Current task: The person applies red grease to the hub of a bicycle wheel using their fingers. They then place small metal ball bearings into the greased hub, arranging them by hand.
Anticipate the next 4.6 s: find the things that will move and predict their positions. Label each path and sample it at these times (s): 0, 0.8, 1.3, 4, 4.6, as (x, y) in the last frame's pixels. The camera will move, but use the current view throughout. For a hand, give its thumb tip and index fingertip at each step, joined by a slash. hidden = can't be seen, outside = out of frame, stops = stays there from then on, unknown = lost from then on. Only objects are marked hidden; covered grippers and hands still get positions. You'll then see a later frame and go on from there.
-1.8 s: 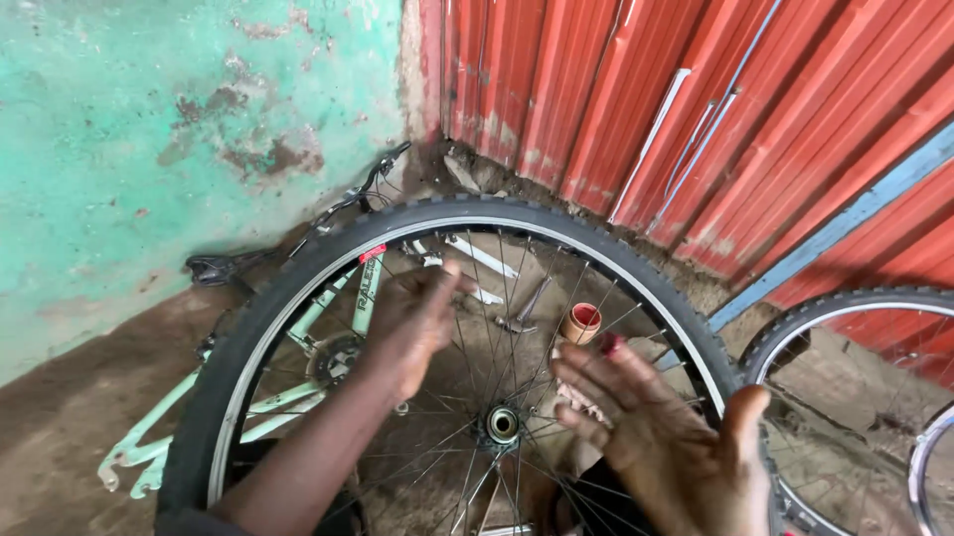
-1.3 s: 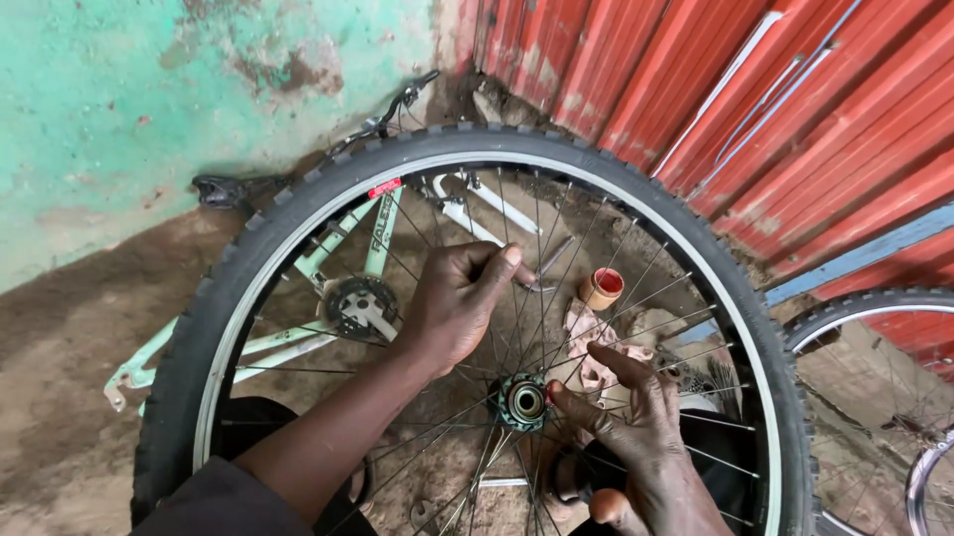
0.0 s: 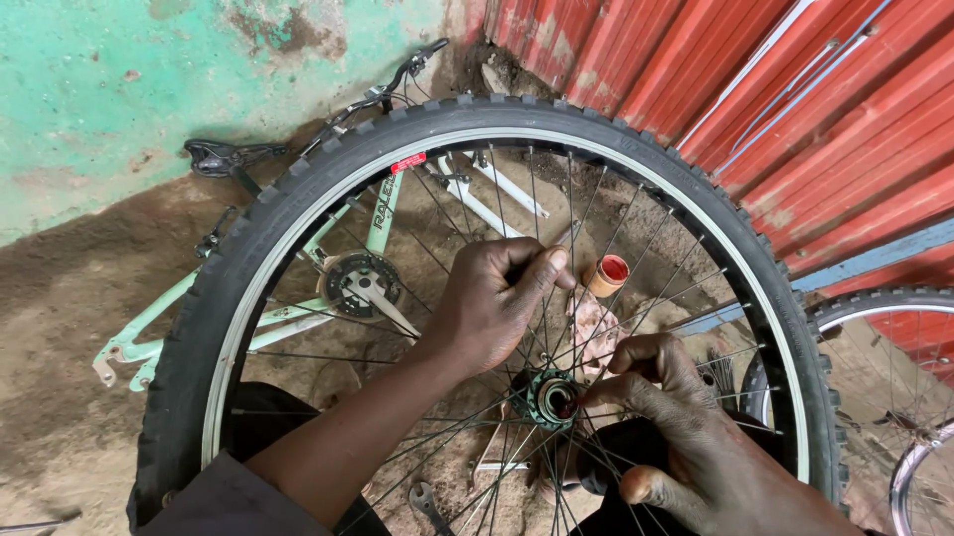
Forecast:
bicycle wheel with black tyre and green hub: (546, 399) (553, 398) (554, 395) (477, 300) (568, 403)
tan jar of red grease: (607, 275) (607, 275) (607, 275) (853, 125) (715, 298)
left hand: (564, 264)/(566, 292) (570, 261)/(571, 294) (569, 266)/(571, 293) (427, 309)/(442, 310) (479, 245)/(549, 288)
right hand: (626, 485)/(577, 416) (647, 453)/(569, 429) (589, 510)/(568, 403) (780, 169)/(917, 130) (699, 369)/(920, 275)

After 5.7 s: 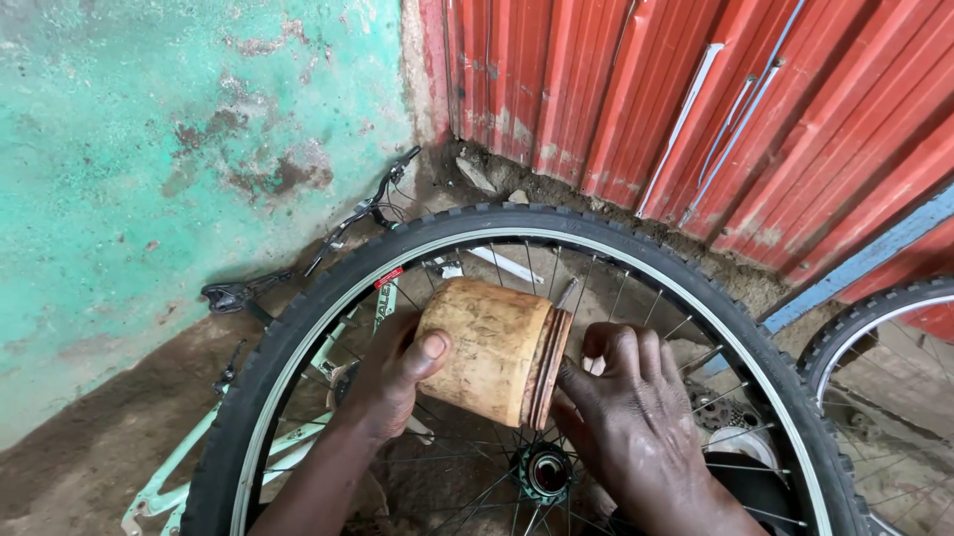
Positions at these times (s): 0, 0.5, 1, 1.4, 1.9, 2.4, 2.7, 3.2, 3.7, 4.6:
bicycle wheel with black tyre and green hub: (543, 472) (543, 472) (543, 472) (543, 472) (523, 461) (541, 440) (555, 339) (541, 408) (508, 451) (508, 451)
tan jar of red grease: (492, 353) (451, 357) (444, 311) (445, 308) (419, 285) (374, 261) (22, 166) (358, 248) (434, 294) (452, 309)
left hand: (443, 344)/(441, 358) (387, 355)/(414, 322) (370, 312)/(413, 288) (379, 310)/(384, 336) (337, 292)/(393, 283) (248, 281)/(350, 250) outside/(117, 149) (116, 314)/(363, 244) (332, 318)/(430, 294) (367, 324)/(429, 318)
right hand: (558, 402)/(554, 362) (516, 504)/(496, 421) (564, 502)/(543, 423) (553, 528)/(545, 438) (572, 442)/(529, 353) (543, 340)/(526, 340) (628, 339)/(632, 224) (560, 504)/(687, 383) (566, 532)/(644, 449) outside/(588, 433)

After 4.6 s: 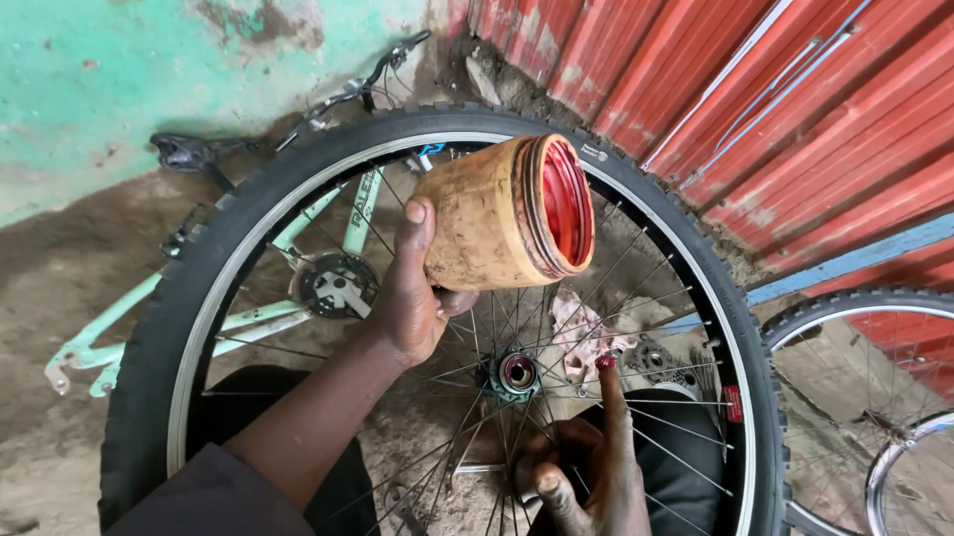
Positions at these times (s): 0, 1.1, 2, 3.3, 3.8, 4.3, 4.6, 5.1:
tan jar of red grease: (504, 214) (514, 241) (527, 247) (529, 250) (498, 226) (572, 313) (710, 193) (633, 188)
left hand: (408, 212)/(471, 221) (429, 232)/(486, 250) (445, 239)/(496, 258) (440, 245)/(490, 246) (400, 227)/(468, 222) (469, 279)/(539, 283) (458, 222)/(554, 250) (447, 225)/(537, 242)
right hand: (536, 483)/(611, 370) (542, 462)/(534, 385) (541, 450)/(527, 384) (547, 459)/(521, 388) (659, 411)/(585, 343) (671, 293)/(642, 252) (650, 227)/(810, 175) (606, 242)/(748, 173)

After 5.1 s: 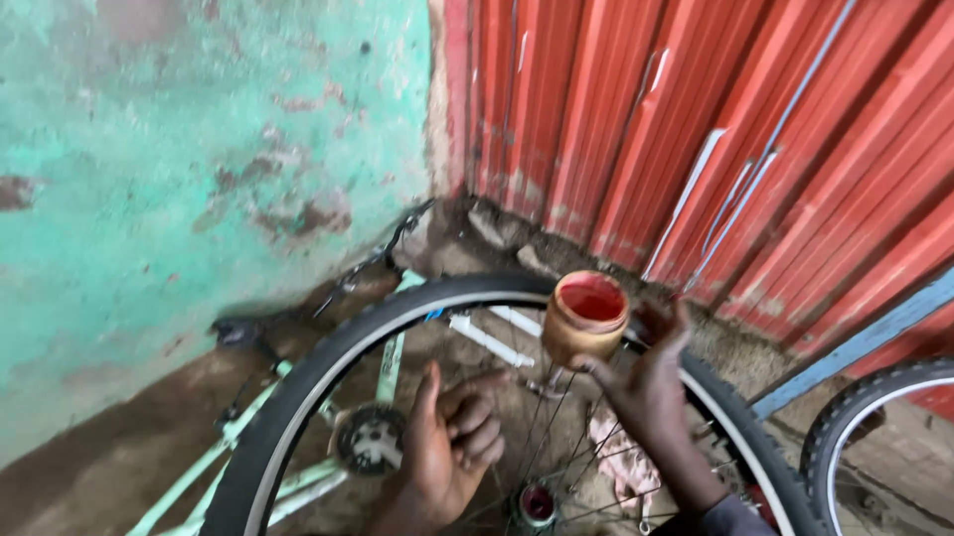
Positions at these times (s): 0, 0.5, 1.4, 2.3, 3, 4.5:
tan jar of red grease: (584, 319) (562, 327) stops
small metal ball bearings: hidden (457, 438) hidden (439, 442) (450, 455) (457, 456)
left hand: (426, 370)/(504, 377) (435, 386)/(480, 383) (415, 374)/(416, 419) (420, 396)/(469, 374) (399, 394)/(485, 375) (379, 398)/(483, 374)
right hand: (573, 367)/(678, 297) (522, 441)/(540, 399) (553, 385)/(569, 345) (498, 448)/(507, 401) (461, 504)/(480, 444) (473, 506)/(473, 443)

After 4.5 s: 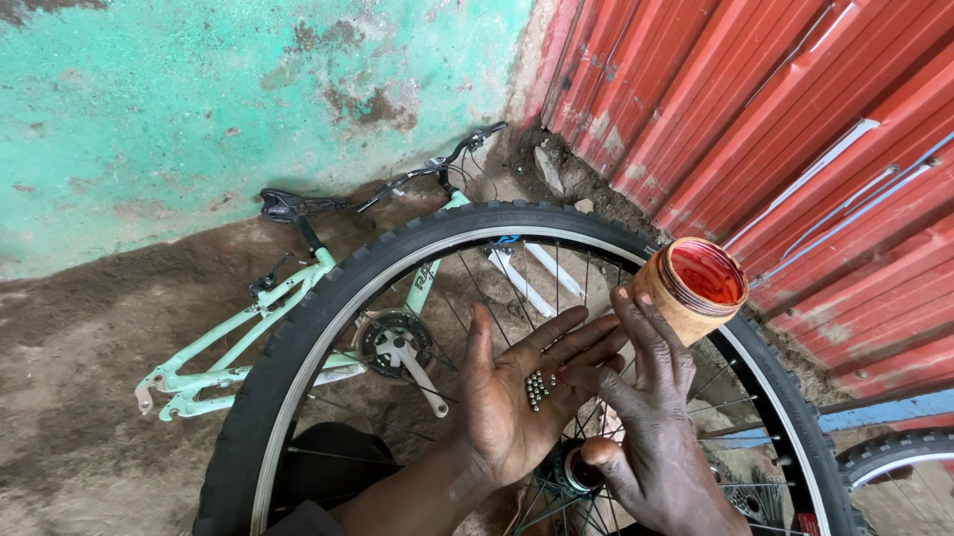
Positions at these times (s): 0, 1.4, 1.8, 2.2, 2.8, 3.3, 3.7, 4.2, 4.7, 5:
left hand: (467, 306)/(583, 313) (467, 294)/(578, 304) (476, 293)/(590, 304) (481, 294)/(591, 305) (482, 295)/(592, 307) (484, 296)/(594, 309) (477, 294)/(588, 308) (479, 296)/(583, 307) (487, 297)/(589, 310) (488, 296)/(591, 311)
right hand: (583, 448)/(562, 380) (598, 500)/(612, 457) (568, 523)/(584, 464) (564, 529)/(578, 467) outside/(598, 486) outside/(576, 479) outside/(584, 465) outside/(580, 459) outside/(581, 473) (642, 531)/(592, 479)

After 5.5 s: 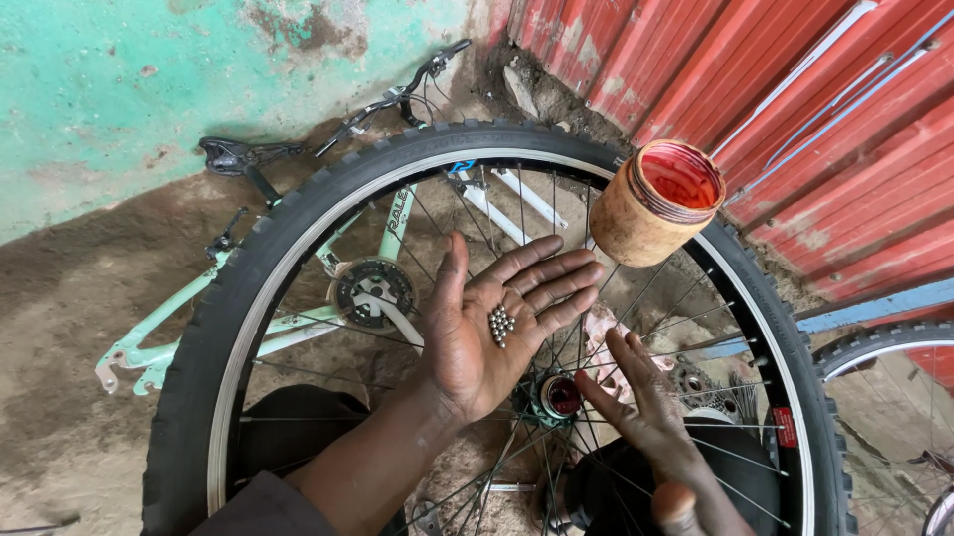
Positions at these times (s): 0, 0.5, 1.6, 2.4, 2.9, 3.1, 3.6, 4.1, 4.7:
small metal ball bearings: (501, 325) (500, 322) (502, 325) (503, 324) (508, 325) (507, 325) (508, 325) (505, 326) (524, 349)
left hand: (445, 238)/(560, 243) (445, 235)/(557, 243) (451, 237)/(564, 243) (451, 237)/(566, 243) (455, 238)/(570, 245) (455, 240)/(570, 246) (454, 238)/(569, 245) (438, 242)/(566, 241) (446, 260)/(582, 263)
right hand: (637, 440)/(592, 366) (612, 484)/(581, 389) (600, 479)/(560, 418) (653, 451)/(573, 415) (613, 435)/(556, 405) (610, 436)/(551, 407) (638, 441)/(578, 392) (604, 445)/(559, 373) (544, 429)/(538, 324)

